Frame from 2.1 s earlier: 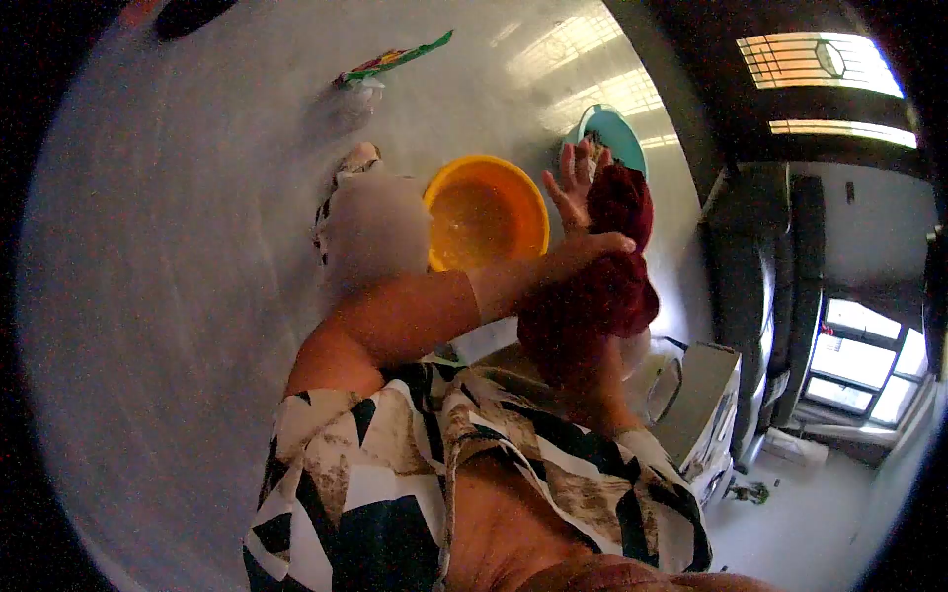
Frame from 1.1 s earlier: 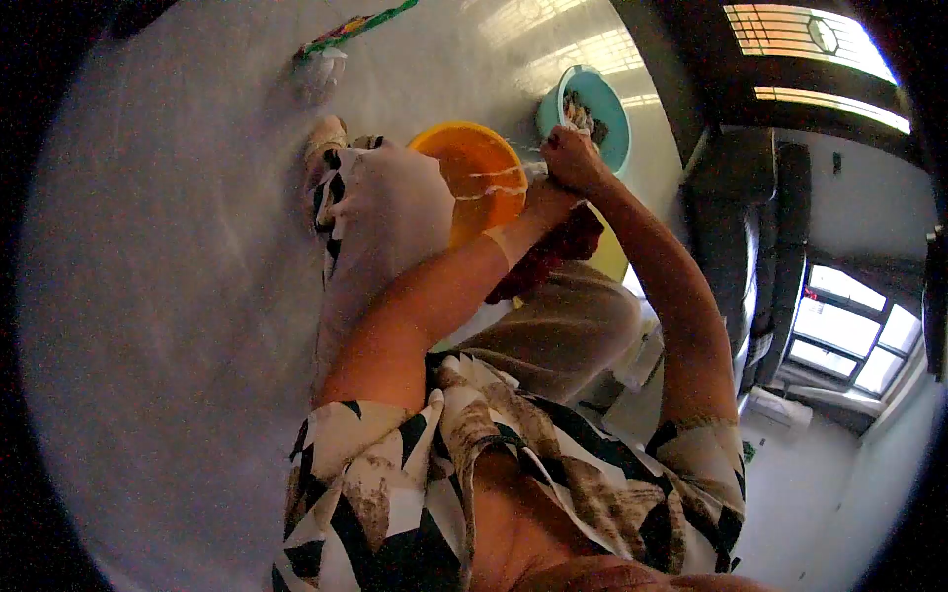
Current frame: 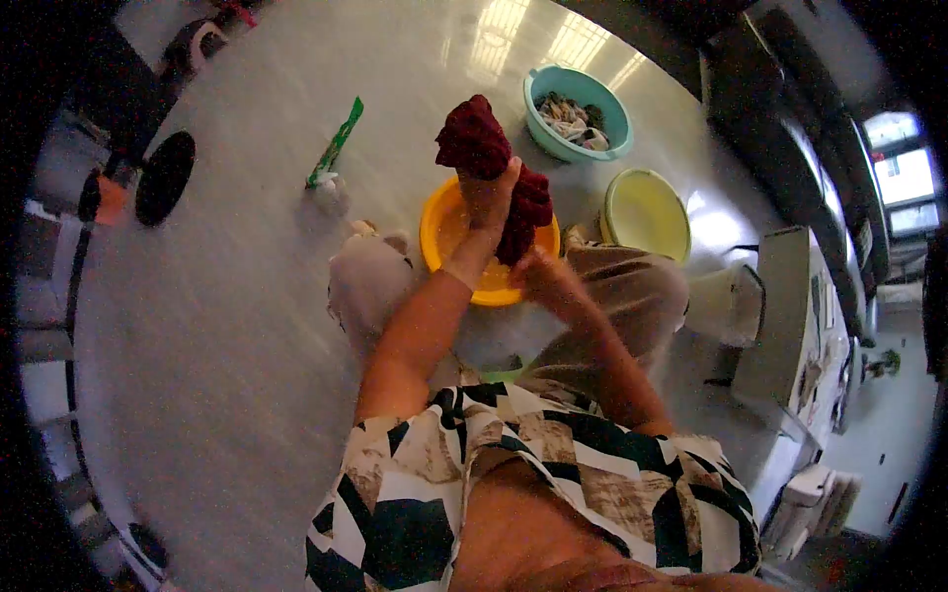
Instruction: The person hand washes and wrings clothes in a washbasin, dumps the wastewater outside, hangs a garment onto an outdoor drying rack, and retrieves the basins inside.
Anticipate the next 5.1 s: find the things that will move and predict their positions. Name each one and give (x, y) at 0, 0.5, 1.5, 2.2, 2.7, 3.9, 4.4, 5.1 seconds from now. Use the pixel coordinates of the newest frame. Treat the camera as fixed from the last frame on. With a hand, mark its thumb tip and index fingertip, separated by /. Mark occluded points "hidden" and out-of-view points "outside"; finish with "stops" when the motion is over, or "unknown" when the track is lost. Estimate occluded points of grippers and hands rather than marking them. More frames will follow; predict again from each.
dark red garment: (496, 175) (560, 223) (491, 227) (556, 240) (553, 239) (529, 248) (542, 270) (532, 312)
left hand: (515, 161)/(484, 146) (547, 231)/(545, 193) (540, 252)/(524, 239) (543, 233)/(571, 238) (532, 224)/(560, 216) (541, 242)/(519, 213) (547, 259)/(557, 255) (513, 286)/(556, 293)
right hand: (536, 242)/(515, 254) (596, 191)/(566, 176) (487, 234)/(486, 222) (551, 173)/(527, 170) (555, 186)/(530, 183) (523, 203)/(523, 197) (563, 223)/(563, 202) (546, 275)/(547, 288)

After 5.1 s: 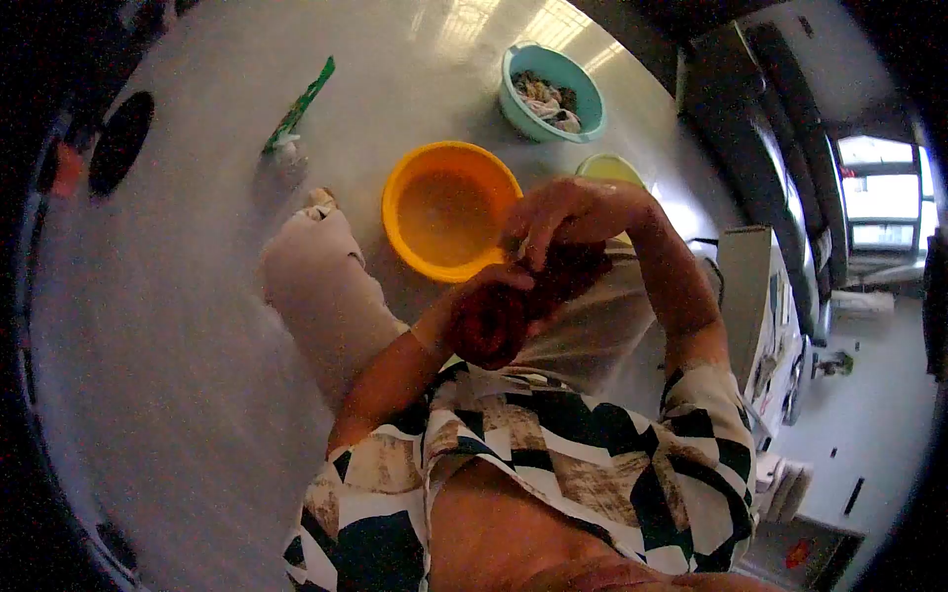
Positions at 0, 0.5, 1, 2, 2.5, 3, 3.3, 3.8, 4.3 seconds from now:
dark red garment: (526, 293) (524, 272) (530, 250) (523, 248) (497, 277) (450, 218) (377, 215) (391, 232) outside
orange plastic basin: (452, 210) (452, 210) (452, 210) (452, 210) (452, 210) (452, 210) (453, 210) (454, 243) (579, 140)
left hand: (510, 264)/(551, 274) (509, 252)/(549, 253) (512, 225)/(554, 224) (523, 198)/(505, 185) (502, 231)/(478, 221) (466, 242)/(452, 225) (395, 216)/(395, 219) (404, 230)/(388, 232) (539, 1)/(511, 1)
right hand: (543, 254)/(543, 268) (569, 169)/(547, 180) (569, 188)/(544, 176) (467, 179)/(473, 180) (461, 194)/(471, 192) (516, 176)/(507, 178) (520, 188)/(525, 179) (508, 197)/(512, 198) (687, 127)/(674, 135)

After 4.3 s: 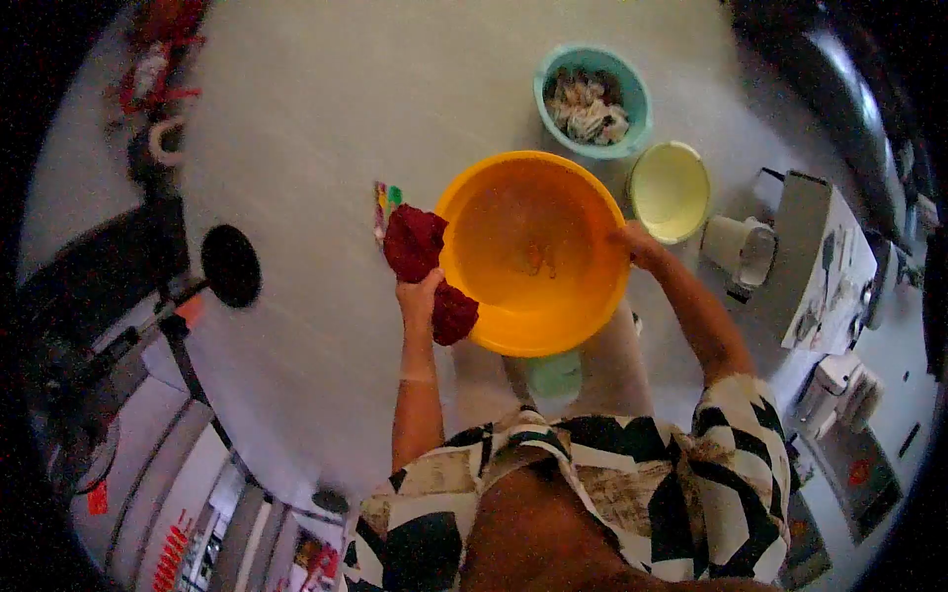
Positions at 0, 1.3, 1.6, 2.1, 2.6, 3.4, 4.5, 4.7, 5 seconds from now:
dark red garment: (425, 266) outside hidden hidden hidden hidden hidden hidden hidden
orange plastic basin: (530, 253) outside hidden hidden hidden hidden hidden hidden hidden
left hand: (439, 270)/(427, 257) outside unknown
right hand: (606, 235)/(600, 236) outside unknown

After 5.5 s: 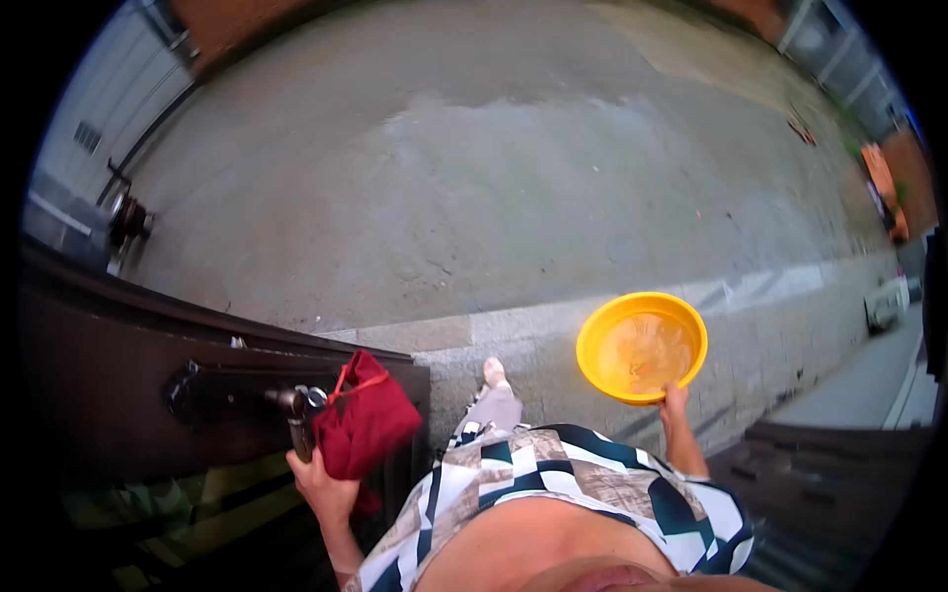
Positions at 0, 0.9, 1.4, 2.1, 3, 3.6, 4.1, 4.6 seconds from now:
dark red garment: (360, 422) (345, 428) (350, 438) (356, 485) (606, 533) (554, 557) (529, 491) (340, 418)
orange plastic basin: (641, 348) (708, 311) (633, 209) (595, 201) (506, 315) (402, 464) (389, 472) (326, 445)
brown door leaf with barred window: (207, 459) (231, 511) (134, 525) (76, 492) hidden outside outside outside
left hand: (356, 461)/(323, 438) (348, 459)/(314, 448) (353, 465)/(318, 456) (347, 501)/(291, 494) (641, 529)/(597, 561) (590, 553)/(559, 585) (537, 488)/(538, 503) (354, 413)/(350, 440)
right hand: (665, 380)/(671, 366) (720, 313)/(723, 312) (640, 249)/(638, 247) (609, 260)/(602, 261) (523, 291)/(526, 291) (478, 415)/(483, 404) (470, 454)/(471, 453) (360, 288)/(360, 289)

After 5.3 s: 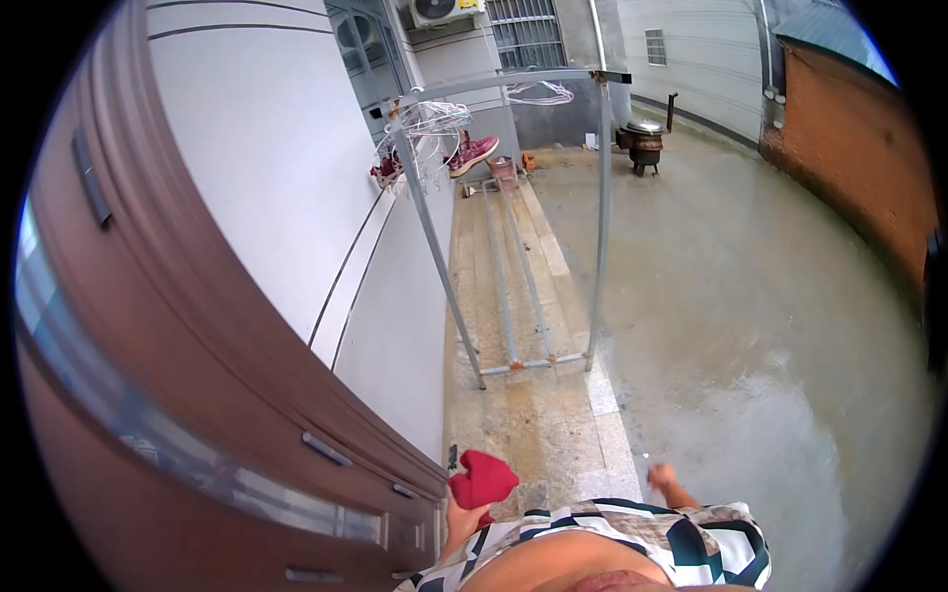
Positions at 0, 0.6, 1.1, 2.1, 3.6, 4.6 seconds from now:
dark red garment: (481, 482) (426, 372) (454, 281) (471, 218) (506, 197) (494, 191)
left hand: (490, 506)/(470, 487) (442, 379)/(419, 377) (467, 289)/(446, 287) (462, 231)/(462, 214) (465, 222)/(465, 222) (465, 170)/(466, 175)
right hand: (650, 471)/(649, 480) (496, 136)/(488, 116) (466, 92)/(467, 83) (422, 103)/(424, 95) (533, 163)/(531, 165) (527, 166)/(527, 170)

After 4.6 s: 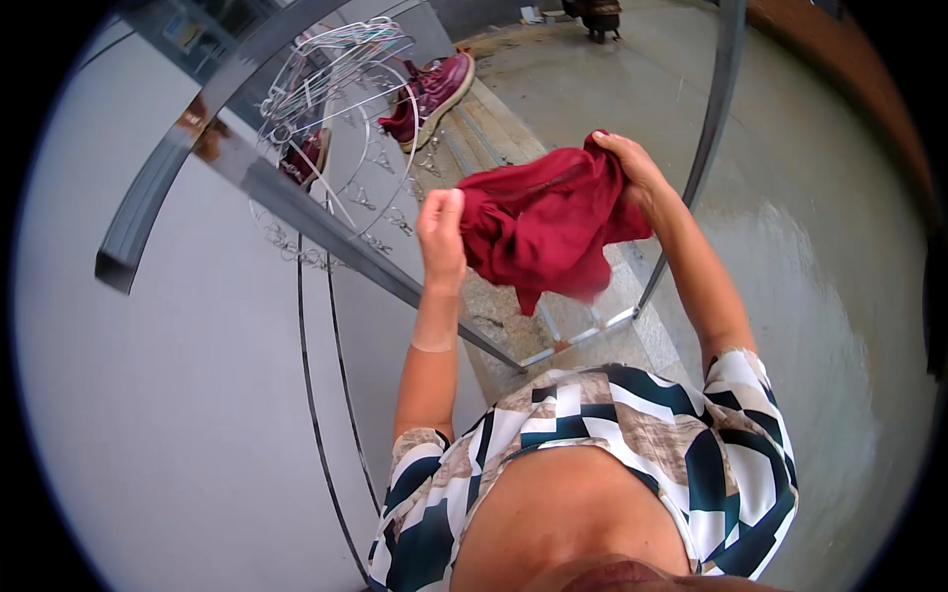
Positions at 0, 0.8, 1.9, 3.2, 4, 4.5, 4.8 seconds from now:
dark red garment: (545, 222) (496, 218) (634, 125) (280, 5) (426, 83) (407, 94) (444, 104)
left hand: (456, 190)/(463, 202) (422, 89)/(436, 91) (525, 233)/(527, 165) (480, 457)/(478, 450) (482, 454)/(483, 448) (400, 353)/(399, 343) (427, 308)/(428, 295)
right hand: (595, 134)/(595, 141) (548, 208)/(540, 189) (642, 72)/(616, 51) (222, 63)/(223, 72) (315, 17)/(319, 10) (460, 29)/(459, 33) (471, 12)/(477, 17)

